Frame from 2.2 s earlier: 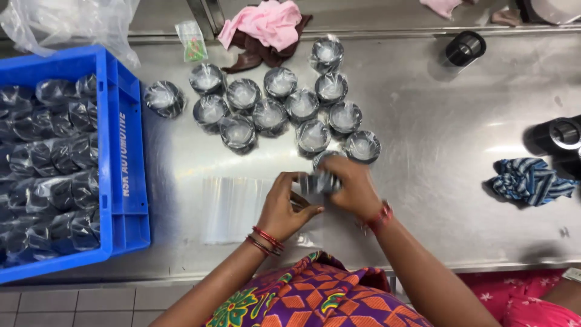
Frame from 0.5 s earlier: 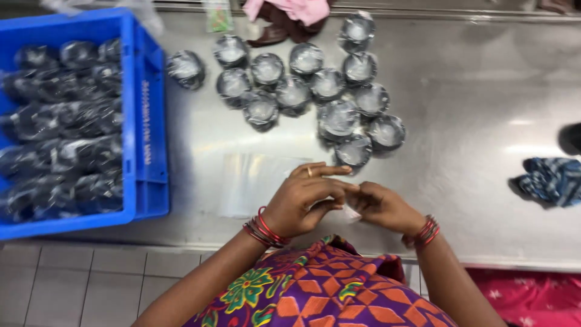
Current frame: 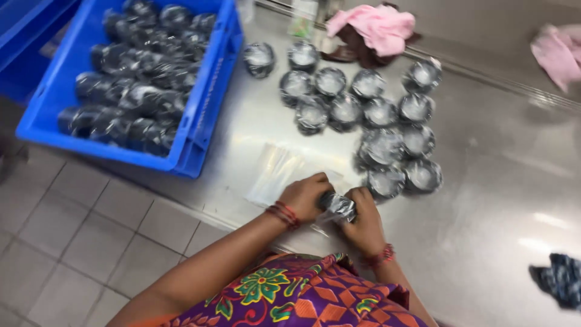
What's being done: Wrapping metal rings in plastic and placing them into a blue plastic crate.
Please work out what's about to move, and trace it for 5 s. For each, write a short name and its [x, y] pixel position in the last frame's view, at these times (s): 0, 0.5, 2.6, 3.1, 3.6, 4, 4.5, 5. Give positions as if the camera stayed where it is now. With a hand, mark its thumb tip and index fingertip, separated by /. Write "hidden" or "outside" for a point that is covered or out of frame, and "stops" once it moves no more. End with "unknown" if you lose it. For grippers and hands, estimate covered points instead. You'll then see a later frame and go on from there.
blue crate full of wrapped rings: [136, 80] [136, 80] outside outside outside stops
blue plastic crate: hidden [27, 69] hidden hidden [133, 114] [172, 108] [182, 128] [157, 121]
pink cloth: [377, 27] [377, 27] [377, 27] [377, 27] [412, 24] [312, 68] [154, 138] [186, 122]
brown cloth: [359, 50] [359, 50] [359, 50] [359, 50] [405, 46] [316, 27] [170, 160] [179, 140]
black metal ring: [338, 206] [330, 194] [336, 194] stops
small clear plastic bag: [340, 208] [330, 192] [337, 194] stops
left hand: [325, 210]/[331, 195] [314, 217]/[313, 181] unknown
right hand: [336, 214]/[347, 201] [347, 195]/[348, 184] [123, 59]/[151, 31] [214, 82]/[213, 72] [428, 30]/[442, 16] [319, 70]/[316, 46] [186, 175]/[164, 170] [209, 141]/[189, 120]

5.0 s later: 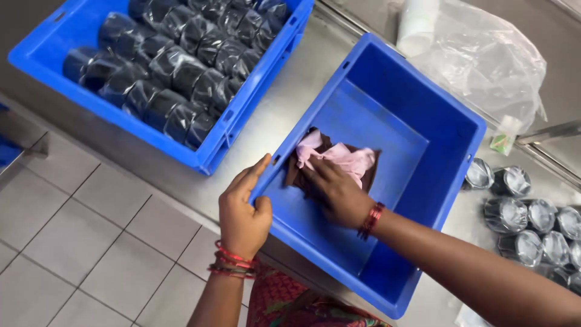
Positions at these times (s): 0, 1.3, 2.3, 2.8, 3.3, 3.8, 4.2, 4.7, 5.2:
blue plastic crate: [368, 173] [356, 157] [344, 129] [198, 212] [302, 132] [400, 185] [382, 159] [396, 160] [396, 160]
pink cloth: [338, 159] [358, 166] hidden hidden hidden hidden [518, 281] outside outside
brown cloth: [327, 177] [331, 187] [465, 220] [450, 200] [476, 217] [509, 239] [534, 230] [550, 149] [538, 157]
plastic-wrapped metal ring: [478, 174] [478, 174] [478, 174] [478, 174] [478, 174] [478, 174] [478, 174] [478, 174] [438, 139]
plastic-wrapped metal ring: [521, 248] [521, 248] [521, 248] [521, 248] [521, 248] [521, 248] [521, 248] [521, 248] [535, 226]
left hand: [259, 194]/[267, 152] [251, 186]/[257, 155] [295, 200]/[281, 198] [120, 294]/[135, 273] [149, 225]/[161, 196] [391, 275]/[379, 243] [387, 278]/[354, 247] [462, 193]/[468, 167] [440, 163]/[442, 128]
right hand: [328, 174]/[314, 148] [340, 203]/[340, 182] [482, 219]/[482, 223] [467, 189]/[459, 174] unknown

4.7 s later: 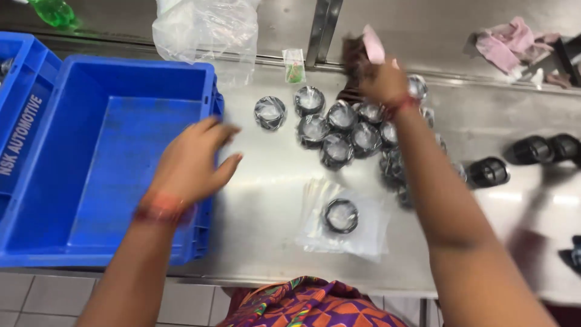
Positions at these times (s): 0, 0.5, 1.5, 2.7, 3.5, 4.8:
pink cloth: [373, 45] [395, 81] stops
plastic-wrapped metal ring: [270, 113] [276, 110] [270, 171] [271, 177] [275, 176] [189, 268]
plastic-wrapped metal ring: [314, 130] [314, 130] [326, 131] hidden hidden hidden
plastic-wrapped metal ring: [341, 116] [341, 116] hidden [316, 135] [295, 154] [240, 261]
left hand: [239, 157]/[236, 133] [285, 128]/[270, 100] [279, 183]/[276, 156] [276, 189]/[269, 164] [281, 181]/[267, 159] [242, 240]/[234, 235]
right hand: [364, 89]/[366, 80] [329, 169]/[336, 132] [321, 147]/[325, 110] [314, 152]/[307, 120] [295, 165]/[288, 138] [258, 217]/[252, 227]

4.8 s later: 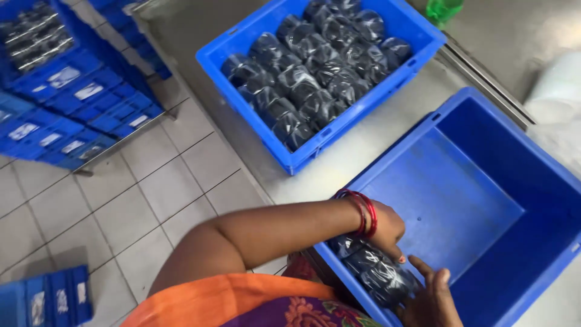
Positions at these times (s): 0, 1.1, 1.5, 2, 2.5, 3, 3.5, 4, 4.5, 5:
plastic-wrapped metal ring: [356, 253] [371, 208] stops
plastic-wrapped metal ring: hidden hidden outside [537, 236] [559, 261] outside [422, 256] hidden hidden hidden
plastic-wrapped metal ring: [397, 286] [371, 216] [371, 216] [371, 216] [371, 216] [371, 216] hidden hidden hidden hidden
plastic-wrapped metal ring: hidden [538, 269] [516, 271] [516, 271] [529, 265] [493, 261] [390, 236] hidden hidden hidden
plastic-wrapped metal ring: outside outside outside outside outside outside [521, 317] hidden hidden hidden
plastic-wrapped metal ring: outside outside outside outside outside outside [493, 302] [423, 265] hidden hidden
left hand: [395, 262]/[377, 244] [534, 208]/[558, 193] [543, 251]/[575, 232] [499, 240]/[501, 208] [565, 310]/outside [570, 299]/[550, 260] [409, 212]/[420, 221] [408, 217]/[393, 232] [495, 247]/[492, 225] outside
right hand: [443, 266]/[405, 257] [526, 290]/[563, 285] outside [557, 256]/outside outside outside [412, 276]/[453, 240] [378, 268]/[403, 232] outside outside

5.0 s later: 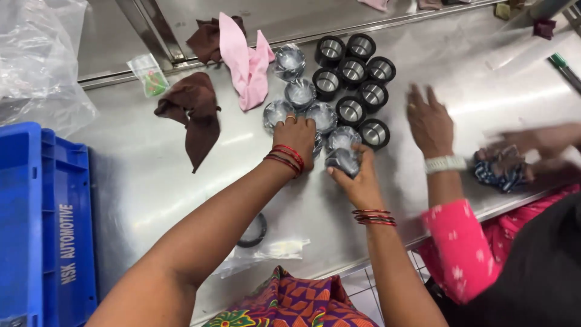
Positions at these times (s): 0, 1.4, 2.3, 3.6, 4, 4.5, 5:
plastic-wrapped metal ring: [300, 93] hidden hidden [309, 109] [297, 148] [219, 222] [94, 285]
plastic-wrapped metal ring: [320, 117] hidden hidden hidden hidden [189, 236] hidden
plastic-wrapped metal ring: [309, 144] [26, 283] [5, 307] hidden hidden hidden hidden
plastic-wrapped metal ring: [343, 150] [77, 270] [8, 303] hidden hidden hidden hidden
left hand: [305, 157]/[305, 127] [46, 257]/[68, 220] [17, 258]/[32, 252] [275, 171]/[278, 135] [253, 181]/[257, 150] [194, 263]/[180, 189] [104, 304]/[109, 245]
right hand: [326, 173]/[351, 146] [125, 243]/[126, 194] [16, 245]/[49, 233] [305, 125]/[320, 87] [296, 159]/[300, 125] [199, 262]/[200, 191] [98, 309]/[70, 262]

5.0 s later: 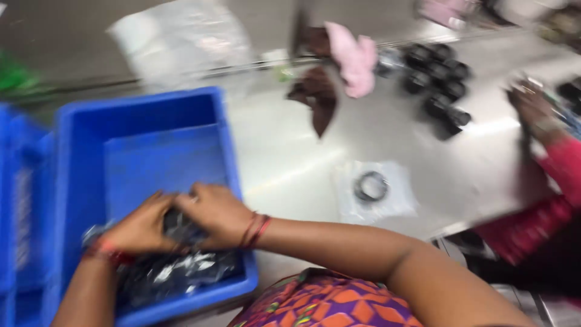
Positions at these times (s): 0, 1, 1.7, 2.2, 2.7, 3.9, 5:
black metal ring: [370, 186] [307, 204] [245, 188] stops
black metal ring: [453, 120] [453, 120] [424, 152] [357, 192] [359, 188] [326, 115] [326, 115]
black metal ring: [437, 104] [437, 104] [437, 104] [437, 104] [437, 104] [395, 151] [338, 175]
small clear plastic bag: hidden hidden [329, 203] [331, 190] [353, 198] [326, 117] [326, 117]
small clear plastic bag: hidden hidden hidden hidden hidden [315, 193] [326, 196]
small clear plastic bag: [370, 186] [307, 204] [245, 188] stops
left hand: [185, 250]/[192, 201] [311, 232]/[304, 189] [336, 206]/[333, 201] [331, 191]/[330, 187] [338, 189]/[340, 183] [327, 192]/[324, 191] [324, 200]/[317, 177]
right hand: [190, 247]/[177, 201] [341, 222]/[335, 205] [397, 171]/[430, 142] [357, 193]/[357, 180] [335, 193]/[338, 181] [372, 173]/[385, 143] [327, 189]/[332, 181]

